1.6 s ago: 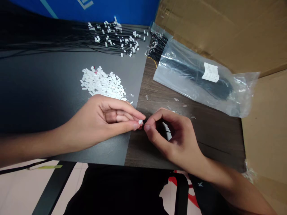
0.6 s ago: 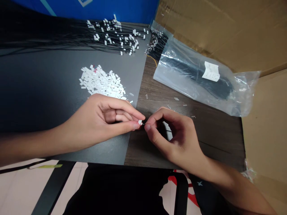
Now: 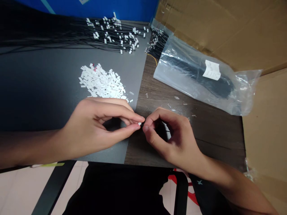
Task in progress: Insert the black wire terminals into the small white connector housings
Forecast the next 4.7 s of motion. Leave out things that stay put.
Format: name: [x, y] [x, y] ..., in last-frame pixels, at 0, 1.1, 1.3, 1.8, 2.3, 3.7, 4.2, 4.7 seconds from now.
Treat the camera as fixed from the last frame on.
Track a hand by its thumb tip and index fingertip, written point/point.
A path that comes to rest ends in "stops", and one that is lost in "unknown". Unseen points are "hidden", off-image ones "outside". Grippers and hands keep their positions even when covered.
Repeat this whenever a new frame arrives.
thin black wire: [168, 131] [163, 133] [164, 134] [129, 107] [11, 111] hidden hidden hidden
small white connector housing: [139, 124] [140, 123] [140, 125] [91, 35] outside hidden hidden hidden
left hand: [140, 124]/[149, 125] [141, 124]/[147, 125] [142, 125]/[146, 128] [105, 39]/[101, 43] outside [89, 66]/[97, 72] [93, 60]/[93, 66] [135, 96]/[126, 102]
right hand: [144, 127]/[146, 133] [141, 125]/[144, 133] [141, 126]/[144, 135] [141, 141]/[128, 130] [138, 81]/[135, 83] outside unknown

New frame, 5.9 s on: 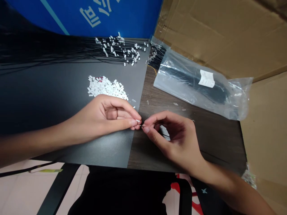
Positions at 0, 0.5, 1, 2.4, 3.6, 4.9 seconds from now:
thin black wire: [166, 135] [164, 133] [144, 125] [162, 135] [148, 133] [143, 132]
small white connector housing: [138, 121] [140, 125] [140, 123] [142, 129] [142, 135] [137, 123]
left hand: [140, 130]/[141, 123] [140, 131]/[141, 127] [141, 130]/[142, 125] [144, 135]/[147, 129] [142, 135]/[149, 139] [139, 125]/[138, 124]
right hand: [141, 127]/[143, 128] [136, 134]/[144, 129] [152, 132]/[144, 133] [135, 143]/[144, 133] [134, 147]/[148, 138] [132, 151]/[141, 130]

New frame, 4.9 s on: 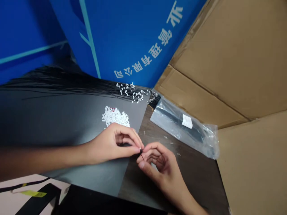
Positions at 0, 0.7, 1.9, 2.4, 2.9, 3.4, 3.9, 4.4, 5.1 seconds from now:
thin black wire: [143, 157] [67, 121] hidden hidden hidden hidden hidden hidden hidden
small white connector housing: [140, 149] [117, 75] hidden hidden hidden hidden hidden hidden hidden
thin black wire: hidden hidden [164, 86] [162, 101] [160, 122] [156, 155] [155, 158] [157, 159] [158, 157]
small white connector housing: hidden hidden hidden hidden [135, 120] hidden hidden hidden [140, 146]
left hand: [141, 151]/[142, 149] [115, 78]/[117, 79] [128, 116]/[129, 118] [128, 117]/[127, 119] [136, 122]/[133, 122] [141, 147]/[141, 151] [139, 147]/[143, 153] [141, 152]/[145, 155] [142, 152]/[144, 147]
right hand: [132, 173]/[141, 156] [149, 112]/[149, 112] [173, 74]/[169, 74] unknown

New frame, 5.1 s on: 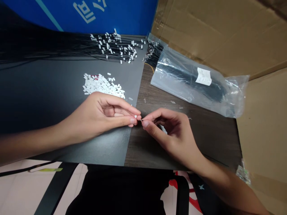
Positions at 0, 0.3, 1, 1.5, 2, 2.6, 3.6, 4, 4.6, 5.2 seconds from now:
thin black wire: [161, 127] [161, 127] [144, 123] [142, 124] [142, 124] [142, 125] [140, 130] [141, 127] [142, 125] [18, 121]
small white connector housing: [135, 116] [135, 115] [138, 120] [139, 121] [139, 122] [139, 124] [137, 130] [137, 128] [134, 119] [58, 6]
left hand: [139, 124]/[141, 117] [138, 120]/[139, 116] [139, 126]/[140, 119] [138, 128]/[143, 120] [139, 129]/[142, 121] [139, 124]/[144, 124] [137, 130]/[144, 135] [137, 128]/[147, 131] [136, 120]/[137, 120] [55, 4]/[71, 21]
right hand: [133, 127]/[141, 127] [133, 128]/[142, 129] [131, 130]/[142, 132] [131, 133]/[142, 134] [131, 132]/[142, 133] [130, 134]/[142, 134] [131, 141]/[143, 139] [130, 139]/[140, 138] [126, 141]/[133, 135] [129, 123]/[125, 120]

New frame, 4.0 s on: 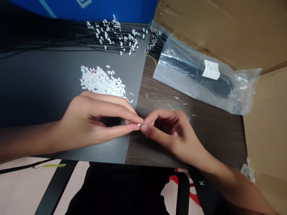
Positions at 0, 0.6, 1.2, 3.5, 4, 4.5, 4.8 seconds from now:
thin black wire: [143, 124] [144, 122] [8, 117] hidden hidden hidden hidden
small white connector housing: [139, 125] [136, 115] outside hidden hidden hidden hidden
thin black wire: hidden hidden hidden hidden [177, 108] [173, 114] [172, 119]
left hand: [138, 124]/[150, 129] [137, 116]/[139, 116] outside unknown
right hand: [131, 137]/[142, 136] [126, 139]/[135, 132] [129, 119]/[125, 116] unknown

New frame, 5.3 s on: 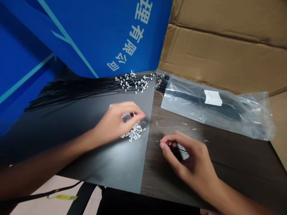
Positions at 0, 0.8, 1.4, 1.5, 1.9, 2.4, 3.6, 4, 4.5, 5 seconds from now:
thin black wire: [182, 150] [185, 151] [184, 153] [184, 154] [182, 161] [185, 162] [185, 163] [185, 163] [185, 163] [161, 154]
small white connector housing: hidden hidden [154, 142] [154, 142] [156, 141] [159, 148] [159, 150] [159, 153] stops
left hand: [143, 116]/[144, 120] [143, 112]/[142, 110] [157, 145]/[163, 143] [158, 146]/[162, 143] [163, 145]/[159, 141] [165, 148]/[162, 149] [161, 158]/[166, 150] [161, 157]/[166, 154] [160, 154]/[171, 156] [158, 153]/[169, 155]
right hand: [164, 142]/[160, 149] [166, 142]/[163, 148] [163, 146]/[160, 152] [162, 146]/[160, 152] [156, 157]/[162, 163] [158, 161]/[164, 161] [161, 160]/[165, 163] [162, 160]/[166, 165] [161, 162]/[167, 165] [157, 160]/[163, 162]

